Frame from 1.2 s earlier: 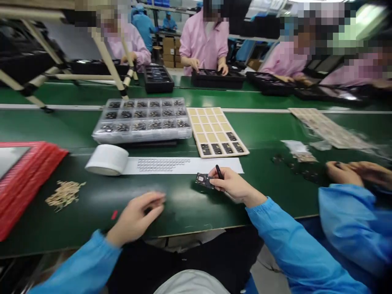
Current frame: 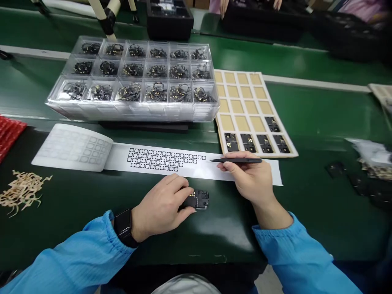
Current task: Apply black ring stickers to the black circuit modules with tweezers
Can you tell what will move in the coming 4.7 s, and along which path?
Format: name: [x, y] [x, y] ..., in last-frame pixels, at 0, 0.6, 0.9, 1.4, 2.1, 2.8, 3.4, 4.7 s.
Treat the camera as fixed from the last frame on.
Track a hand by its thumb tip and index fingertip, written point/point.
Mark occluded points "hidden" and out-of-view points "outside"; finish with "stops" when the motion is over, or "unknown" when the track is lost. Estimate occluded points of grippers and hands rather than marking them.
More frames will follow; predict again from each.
black tweezers: [238, 160] [226, 158] [229, 157] [230, 158] [231, 182] stops
black ring sticker: [204, 158] [204, 158] [204, 158] [204, 158] [201, 188] stops
left hand: [193, 204]/[194, 191] [205, 178]/[204, 159] [206, 179]/[204, 159] [207, 180]/[205, 158] [192, 203]/[194, 191] [191, 207]/[193, 192] stops
right hand: [221, 160]/[222, 158] [217, 159]/[214, 157] [217, 158]/[217, 156] [219, 160]/[219, 155] [216, 185]/[220, 182] stops

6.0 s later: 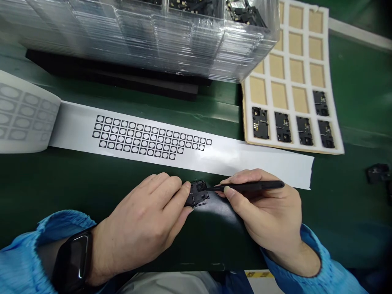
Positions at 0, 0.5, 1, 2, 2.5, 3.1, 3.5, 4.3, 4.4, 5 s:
black tweezers: [246, 186] [245, 186] [245, 186] [248, 201] [250, 236] [244, 228] [246, 224] [252, 220] [249, 220] [248, 221]
left hand: [185, 205]/[192, 186] [186, 205]/[191, 185] [185, 205]/[191, 187] [179, 205]/[199, 191] [178, 209]/[199, 189] [175, 210]/[198, 191] [176, 210]/[197, 192] [178, 210]/[199, 190] [179, 209]/[200, 190] [180, 213]/[201, 193]
right hand: [228, 188]/[232, 184] [226, 186]/[230, 183] [226, 186]/[229, 183] [223, 199]/[226, 194] [225, 219]/[221, 213] [223, 217]/[219, 212] [222, 211]/[222, 211] [226, 209]/[227, 208] [225, 210]/[226, 209] [224, 211]/[224, 209]

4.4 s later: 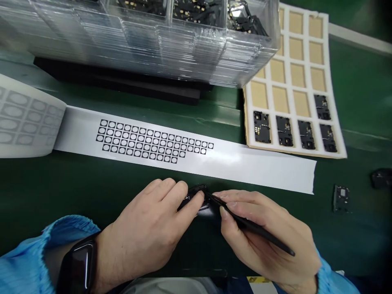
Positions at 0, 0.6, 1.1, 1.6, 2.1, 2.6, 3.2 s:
black tweezers: [251, 225] [250, 226] [248, 224] [258, 230] [251, 235] [248, 235] [244, 239]
left hand: [180, 213]/[201, 193] [182, 216]/[202, 196] [181, 215]/[201, 197] [192, 219]/[203, 197] [201, 228]/[206, 198] stops
right hand: [227, 214]/[228, 213] [226, 215]/[226, 213] [225, 212]/[225, 212] [230, 215]/[230, 213] [228, 221]/[223, 216] [225, 220]/[220, 216] [222, 220]/[218, 216]

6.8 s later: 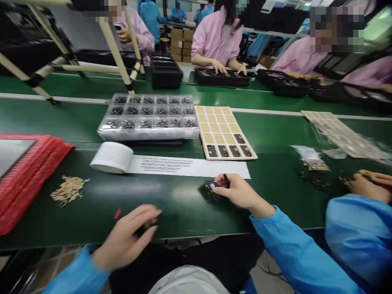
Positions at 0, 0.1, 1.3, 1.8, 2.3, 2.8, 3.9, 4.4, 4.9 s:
black tweezers: [226, 180] [212, 181] [210, 164] [210, 165] [209, 163] [204, 162] [204, 162] [204, 162] [206, 169]
black circuit module: [212, 190] [200, 194] [184, 182] [183, 192] [184, 189] [186, 190] [186, 190] [186, 190] [184, 184]
black ring sticker: [189, 165] [189, 165] [189, 165] [189, 165] [189, 165] [189, 165] [189, 165] [188, 165] [187, 179]
right hand: [211, 190]/[214, 187] [197, 193]/[200, 190] [204, 166]/[200, 166] [201, 167]/[200, 166] [200, 163]/[201, 164] [196, 163]/[197, 163] [196, 163]/[196, 163] [198, 165]/[199, 162] [197, 171]/[200, 170]

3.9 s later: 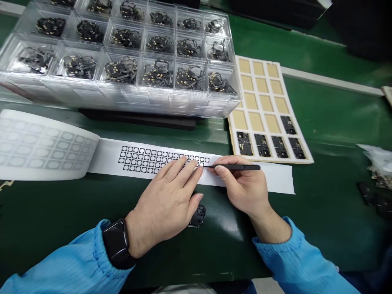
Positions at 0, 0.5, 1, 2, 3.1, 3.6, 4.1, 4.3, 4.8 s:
black tweezers: [233, 167] [235, 170] [239, 185] [230, 188] [228, 189] [229, 189] [230, 191] [231, 192] [237, 205]
black circuit module: [195, 216] [195, 216] [192, 201] stops
black ring sticker: [202, 165] [202, 167] [199, 194] [197, 195] [198, 195] [198, 194] hidden hidden hidden
left hand: [200, 193]/[204, 168] [200, 200]/[205, 181] [190, 209]/[191, 193] [190, 208]/[190, 193] [189, 207]/[190, 193] [189, 210]/[193, 196] [183, 208]/[194, 197] stops
right hand: [217, 166]/[216, 165] [220, 171]/[224, 167] [220, 184]/[225, 184] [212, 188]/[215, 189] [212, 189]/[214, 188] [212, 190]/[214, 189] [211, 192]/[215, 190] [212, 194]/[215, 191] [214, 202]/[217, 197]

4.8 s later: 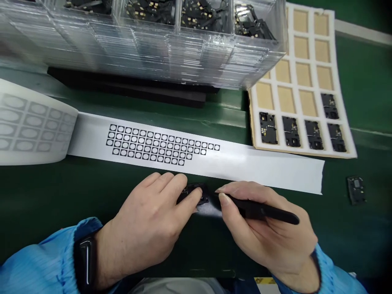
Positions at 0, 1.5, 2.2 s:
black tweezers: [254, 207] [258, 217] [263, 195]
left hand: [185, 204]/[199, 190] [183, 204]/[200, 191] [193, 208]/[204, 188]
right hand: [222, 199]/[228, 195] [223, 204]/[230, 200] [227, 191]/[235, 187]

